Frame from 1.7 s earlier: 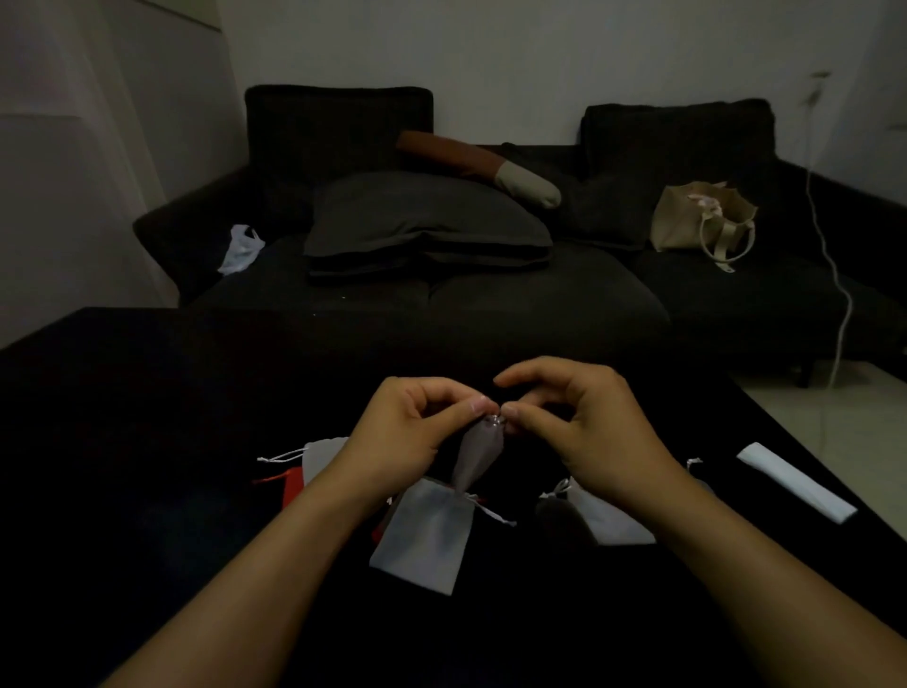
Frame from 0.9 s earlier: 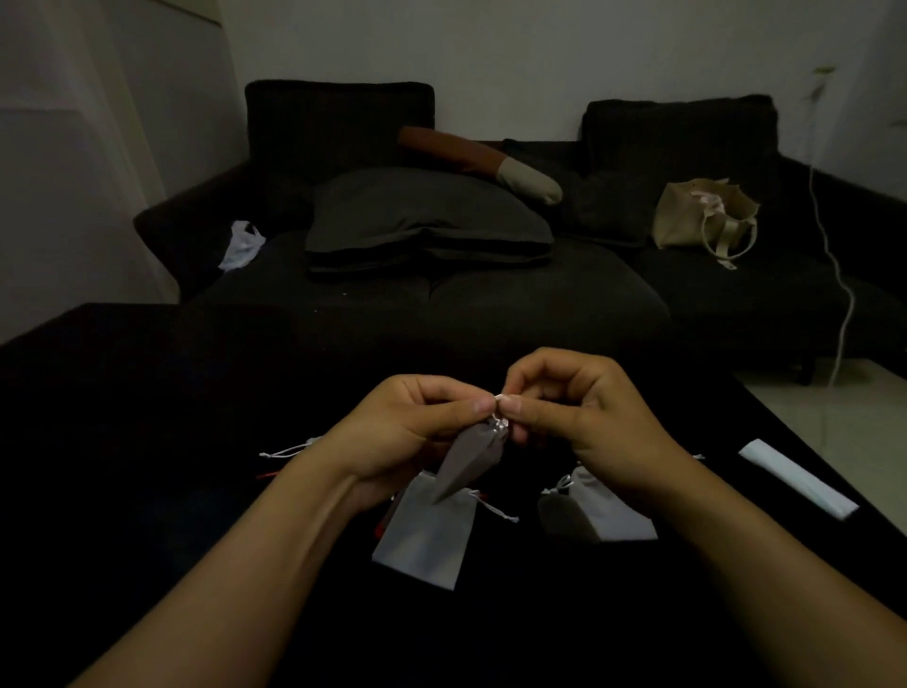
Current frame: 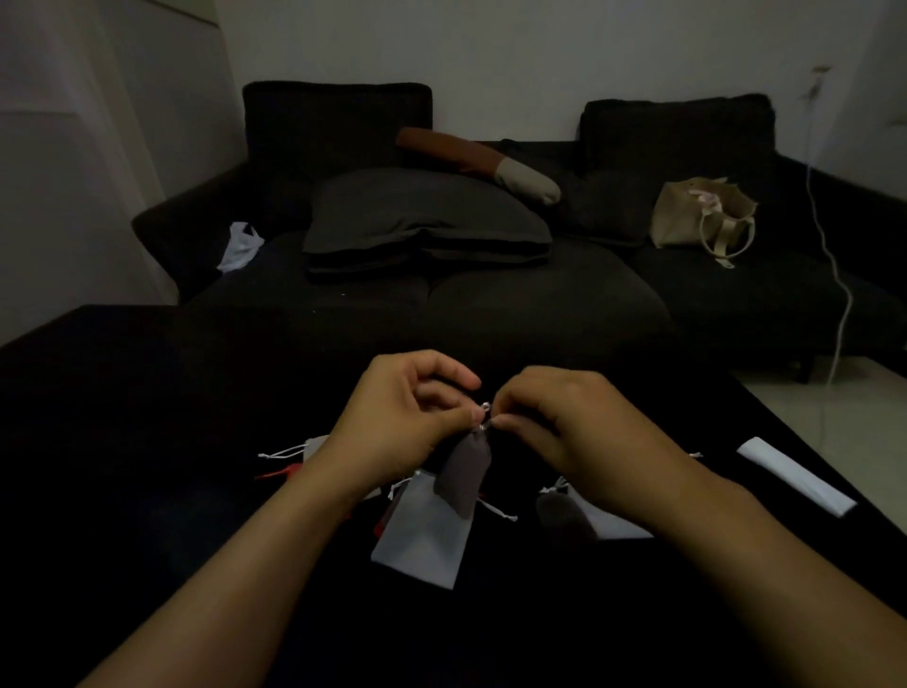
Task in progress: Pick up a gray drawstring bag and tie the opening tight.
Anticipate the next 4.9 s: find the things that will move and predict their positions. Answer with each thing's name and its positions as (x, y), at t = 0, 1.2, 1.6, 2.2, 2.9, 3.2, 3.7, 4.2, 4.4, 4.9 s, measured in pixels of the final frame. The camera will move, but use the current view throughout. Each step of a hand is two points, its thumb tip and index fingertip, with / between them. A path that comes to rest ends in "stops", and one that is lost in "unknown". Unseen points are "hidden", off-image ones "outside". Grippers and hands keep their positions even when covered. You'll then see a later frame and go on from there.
small gray drawstring bag: (465, 472) (487, 439) (483, 447) (493, 442) (485, 447) (484, 455) (490, 470) (495, 465) (501, 456) (508, 447)
left hand: (477, 417)/(474, 387) (484, 384)/(496, 383) (493, 390)/(501, 378) (492, 390)/(495, 371) (494, 400)/(508, 386) (497, 412)/(511, 401) (505, 423)/(517, 414) (497, 415)/(504, 422) (483, 405)/(488, 407) (496, 396)/(508, 386)
right hand: (492, 419)/(488, 415) (505, 396)/(490, 396) (500, 408)/(485, 403) (503, 393)/(485, 401) (501, 391)/(502, 409) (500, 397)/(495, 414) (503, 414)/(496, 425) (503, 399)/(496, 418) (510, 386)/(504, 412) (515, 376)/(497, 404)

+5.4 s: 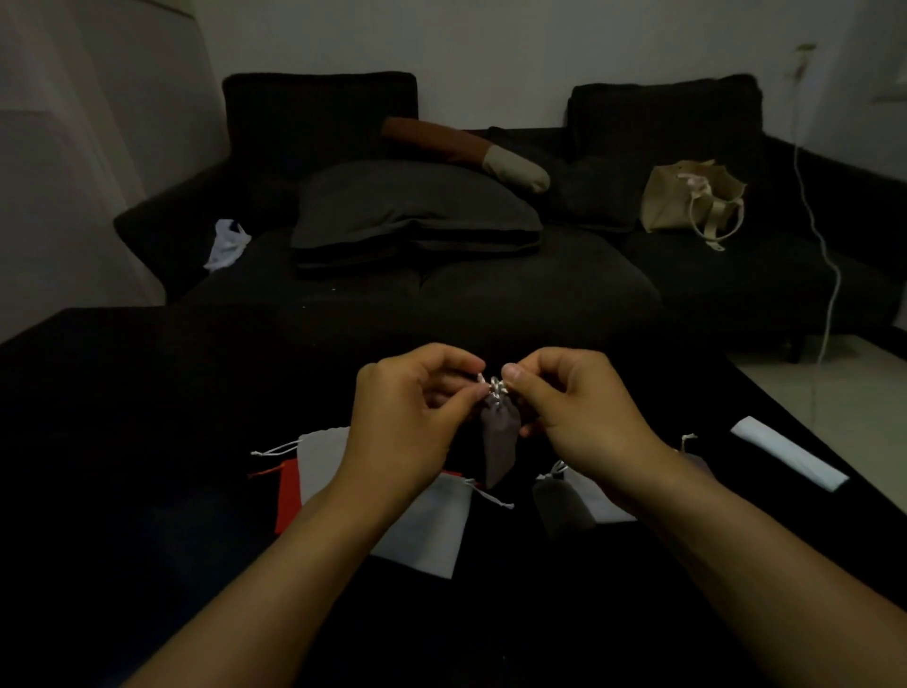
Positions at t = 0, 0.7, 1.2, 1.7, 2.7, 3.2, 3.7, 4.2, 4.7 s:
small gray drawstring bag: (499, 438) (514, 435) (554, 475) (546, 463) stops
small gray drawstring bag: hidden hidden hidden hidden (411, 458) (409, 440) (445, 397) (457, 399) (486, 404)
white drawstring bag: (425, 526) (425, 526) (426, 523) (435, 524) (396, 527) (406, 513) (394, 520) stops
left hand: (482, 391)/(484, 365) (480, 387)/(476, 377) (432, 523)/(416, 468) (429, 517)/(411, 460) (393, 492)/(401, 451) (413, 499)/(404, 450) (415, 429)/(377, 421) (432, 351)/(447, 355) (464, 360)/(477, 363)
right hand: (509, 366)/(504, 395) (510, 366)/(485, 396) (525, 450)/(557, 461) (452, 496)/(441, 471) (414, 478)/(414, 467) (419, 450)/(416, 456) (467, 365)/(457, 374) (499, 374)/(482, 377) (509, 369)/(495, 342)

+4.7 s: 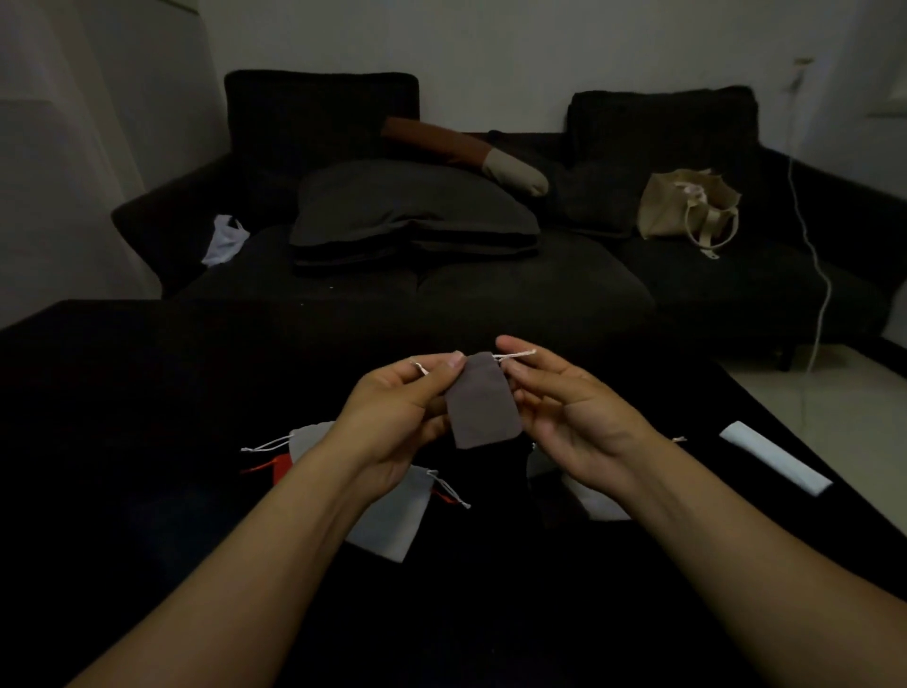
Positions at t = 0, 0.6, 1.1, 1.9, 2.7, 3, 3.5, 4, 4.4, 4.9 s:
small gray drawstring bag: (482, 403) (469, 381) (460, 404) (479, 427) (467, 421) (456, 453) (474, 491) (469, 436) (463, 442) (471, 452)
left hand: (461, 359)/(473, 362) (423, 333)/(450, 339) (396, 307)/(419, 339) (469, 354)/(483, 344) (473, 359)/(495, 364) (468, 371)/(491, 385) (508, 413)/(516, 431) (478, 374)/(495, 387) (468, 372)/(478, 375) (475, 393)/(485, 376)
right hand: (505, 369)/(491, 342) (514, 333)/(496, 334) (534, 316)/(517, 333) (521, 323)/(493, 336) (510, 337)/(486, 350) (506, 335)/(480, 352) (483, 377)/(469, 386) (499, 378)/(496, 363) (485, 397)/(481, 383) (479, 399)/(479, 383)

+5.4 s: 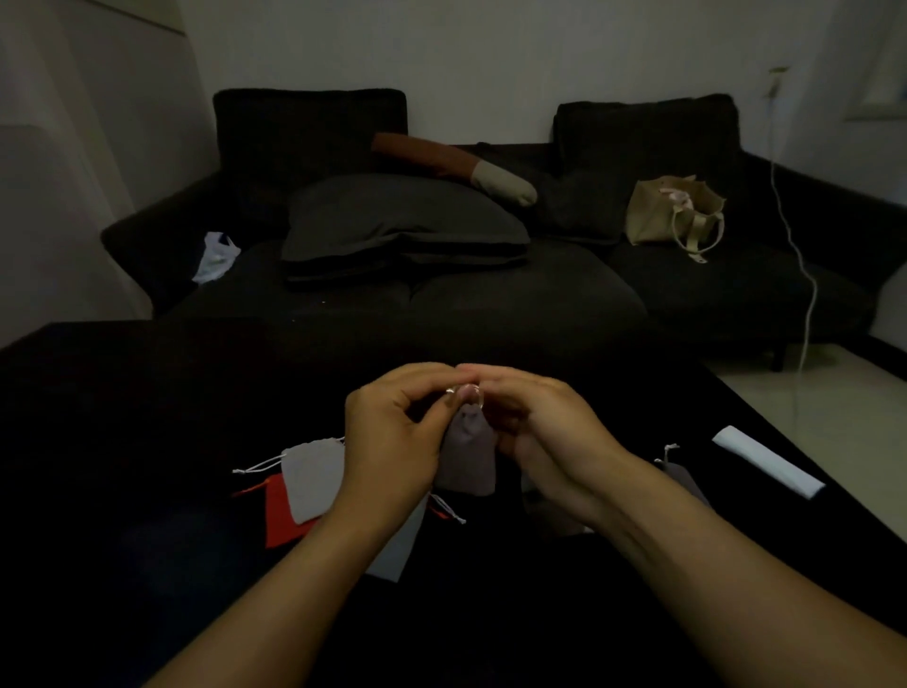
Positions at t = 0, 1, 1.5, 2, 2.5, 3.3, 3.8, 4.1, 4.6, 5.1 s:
small gray drawstring bag: (466, 452) (473, 438) (479, 417) (472, 429) (446, 451) (449, 486) (436, 512) (453, 478) (446, 458) (479, 480)
left hand: (463, 389)/(475, 371) (420, 352)/(441, 368) (432, 359)/(449, 356) (454, 415)/(465, 410) (460, 389)/(473, 398) (461, 426)/(475, 424) (467, 449)/(470, 453) (463, 415)/(479, 407) (453, 406)/(451, 378) (474, 427)/(482, 384)
right hand: (478, 385)/(455, 370) (500, 381)/(466, 364) (467, 423)/(488, 418) (480, 410)/(479, 413) (469, 414)/(467, 415) (475, 428)/(461, 417) (469, 457)/(462, 448) (482, 416)/(488, 416) (489, 420)/(482, 421) (487, 411)/(476, 404)

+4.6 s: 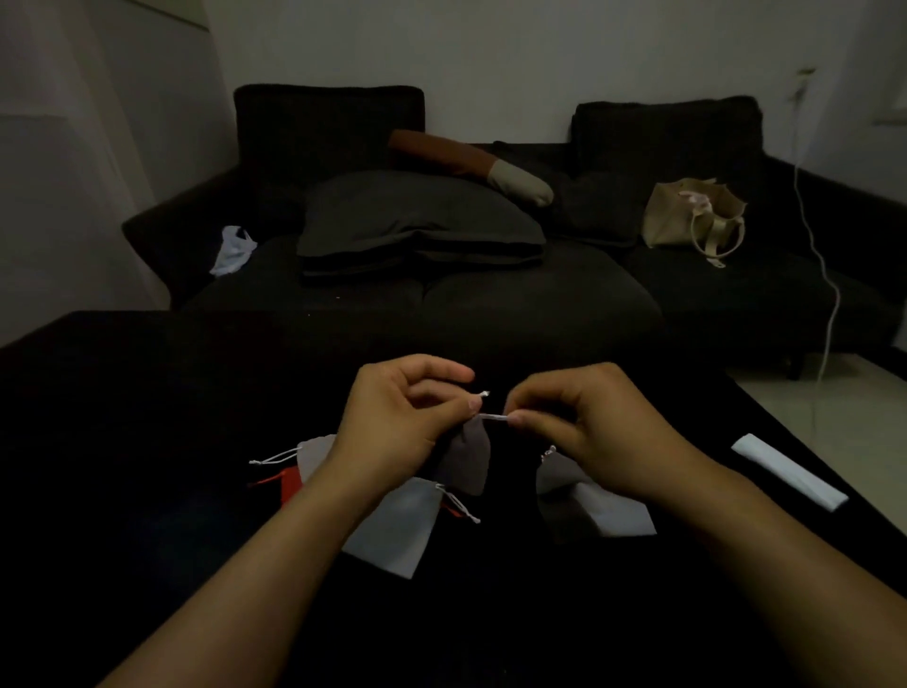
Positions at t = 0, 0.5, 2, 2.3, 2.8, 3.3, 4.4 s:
small gray drawstring bag: (465, 457) (498, 480) (480, 457) (494, 456) (492, 455) (488, 460) (476, 434)
left hand: (474, 404)/(472, 376) (495, 427)/(504, 383) (489, 399)/(500, 384) (479, 394)/(499, 382) (486, 395)/(488, 373) (493, 408)/(503, 387) (447, 380)/(474, 377)
right hand: (510, 420)/(502, 420) (508, 410)/(497, 404) (496, 410)/(485, 413) (495, 401)/(483, 410) (499, 399)/(482, 407) (495, 393)/(497, 417) (494, 386)/(488, 400)

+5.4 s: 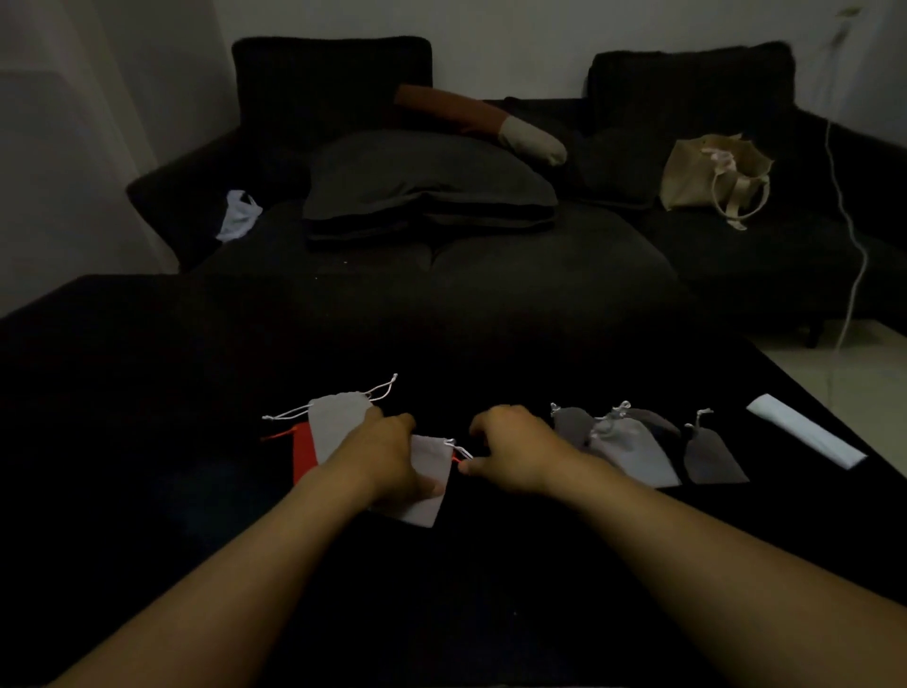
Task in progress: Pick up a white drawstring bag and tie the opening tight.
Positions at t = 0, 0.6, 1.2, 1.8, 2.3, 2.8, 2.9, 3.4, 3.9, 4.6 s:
white drawstring bag: (417, 481) (426, 497) (438, 400) (474, 365) (500, 376) (485, 373) (482, 366) (487, 454) (518, 470) (497, 409)
left hand: (441, 487)/(415, 429) (410, 472)/(413, 436) (416, 321)/(404, 367) (368, 288)/(383, 320) (407, 269)/(416, 298) (439, 290)/(429, 260) (436, 292)/(455, 283) (503, 336)/(528, 363) (512, 353)/(534, 382) (498, 356)/(505, 358)
right hand: (459, 473)/(472, 448) (454, 465)/(464, 463) (482, 350)/(469, 362) (571, 316)/(574, 343) (576, 274)/(589, 304) (548, 304)/(532, 287) (545, 302)/(523, 294) (520, 308)/(493, 321) (506, 328)/(489, 340) (500, 371)/(482, 370)

